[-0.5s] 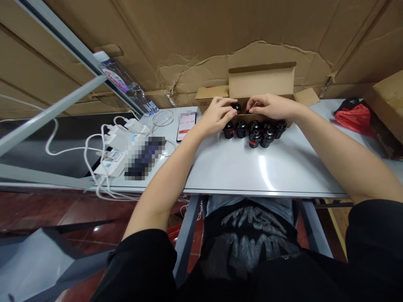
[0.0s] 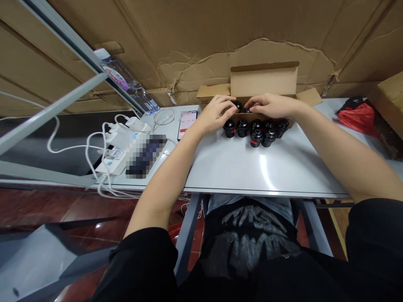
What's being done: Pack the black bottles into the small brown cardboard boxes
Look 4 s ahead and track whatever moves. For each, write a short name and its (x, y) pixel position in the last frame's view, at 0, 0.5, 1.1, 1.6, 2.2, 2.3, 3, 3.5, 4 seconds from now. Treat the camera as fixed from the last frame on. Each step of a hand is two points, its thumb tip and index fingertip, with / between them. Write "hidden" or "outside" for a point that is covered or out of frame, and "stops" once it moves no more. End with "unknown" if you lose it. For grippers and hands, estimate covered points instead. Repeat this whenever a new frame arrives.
black bottle with red tab: (229, 128) (229, 128) (224, 127) (233, 100) (253, 83) (256, 82) (256, 89) stops
left hand: (235, 108)/(236, 112) (233, 116)/(220, 113) (228, 130)/(217, 132) (241, 99)/(236, 108) (225, 86)/(232, 98) (227, 90)/(233, 100) (235, 101)/(235, 102) (241, 104)/(242, 106) (237, 103)/(237, 103)
right hand: (249, 112)/(242, 112) (249, 111)/(242, 109) (247, 107)/(243, 106) (229, 105)/(225, 98) (246, 75)/(239, 77) (249, 73)/(245, 81) (247, 95)/(249, 95) (247, 99)/(250, 95) (247, 93)/(249, 98)

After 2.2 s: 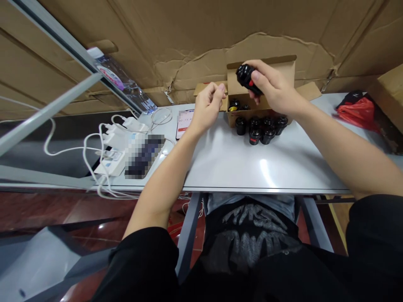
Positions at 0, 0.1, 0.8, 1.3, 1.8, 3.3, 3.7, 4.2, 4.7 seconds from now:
black bottle with red tab: (249, 80) (253, 78) (253, 86) (254, 88) (252, 87) (252, 90) (254, 89) (255, 101) (246, 104)
left hand: (221, 84)/(229, 96) (224, 87)/(231, 97) (232, 99)/(233, 99) (239, 102)/(240, 103) (234, 101)/(235, 100) (229, 96)/(226, 104) stops
right hand: (242, 71)/(235, 74) (245, 69)/(242, 78) (245, 92)/(246, 92) (244, 96)/(247, 92) (245, 90)/(247, 95) (241, 96)/(245, 95) (244, 92)/(249, 90) (247, 104)/(251, 100) (249, 104)/(252, 107)

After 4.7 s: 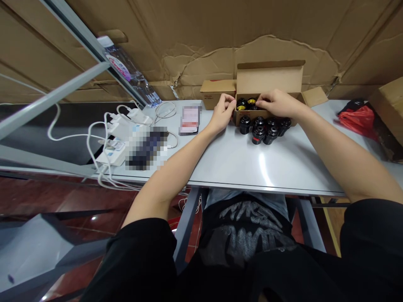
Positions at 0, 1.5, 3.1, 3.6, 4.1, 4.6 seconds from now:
black bottle with red tab: (245, 125) (247, 98) (270, 89) (274, 91) (272, 99) (272, 98)
left hand: (238, 96)/(235, 103) (235, 99)/(239, 95) (239, 92)/(233, 100) stops
right hand: (254, 105)/(257, 108) (247, 109)/(246, 93) (262, 98)/(262, 87) (272, 98)/(265, 91) (266, 107)/(265, 100) (266, 105)/(266, 99)

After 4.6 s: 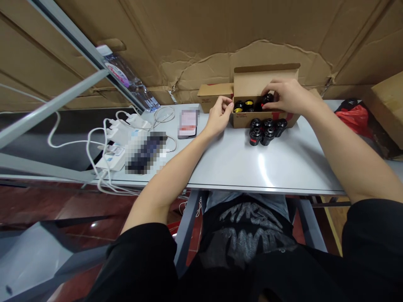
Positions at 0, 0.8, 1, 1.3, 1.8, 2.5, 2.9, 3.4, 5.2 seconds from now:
black bottle with red tab: (268, 99) (271, 105) (267, 106) (265, 103) (262, 100) (261, 105) (260, 104) hidden hidden
black bottle with red tab: (255, 136) (255, 136) (255, 136) (255, 136) (255, 136) (255, 136) (255, 136) (255, 137) (277, 98)
right hand: (263, 106)/(262, 100) (271, 115)/(271, 113) (271, 111)/(267, 107) (266, 107)/(262, 100) (259, 105)/(255, 99) (263, 108)/(256, 104) (262, 109)/(254, 103) (251, 130)/(256, 128) (265, 109)/(273, 97)

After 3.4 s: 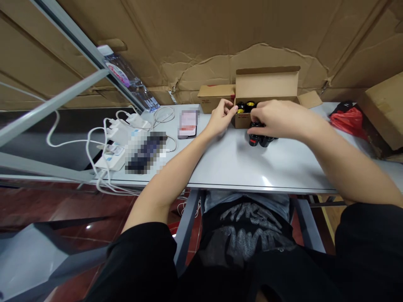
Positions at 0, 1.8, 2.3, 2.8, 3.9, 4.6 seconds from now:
black bottle with red tab: (254, 138) (276, 99) stops
right hand: (250, 131)/(255, 128) (264, 110)/(271, 99) (266, 112)/(272, 98) (264, 108)/(272, 98) (264, 107)/(274, 97) (265, 104)/(270, 98)

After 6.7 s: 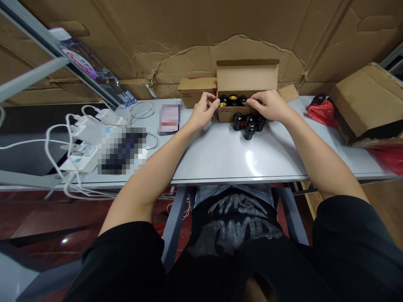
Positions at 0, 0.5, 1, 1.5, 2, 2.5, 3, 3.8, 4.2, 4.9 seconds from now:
black bottle with red tab: (237, 122) (237, 122) (230, 127) (240, 106) (270, 81) (266, 84) (265, 83) (263, 88) (262, 87) (261, 91)
left hand: (221, 98)/(215, 102) (222, 98)/(216, 101) (210, 87)/(210, 95) (212, 91)/(213, 97) (244, 113)/(247, 105) (242, 111)/(243, 108) (213, 100)/(213, 102) (218, 103)/(220, 99) (219, 104)/(221, 100) (220, 106)/(221, 101)
right hand: (243, 103)/(251, 111) (238, 115)/(235, 109) (232, 130)/(224, 126) (236, 113)/(234, 101) (270, 68)/(267, 76) (257, 81)/(263, 81) (255, 92)/(263, 81) (252, 97)/(258, 84) (252, 97)/(257, 85) (253, 100)/(256, 88)

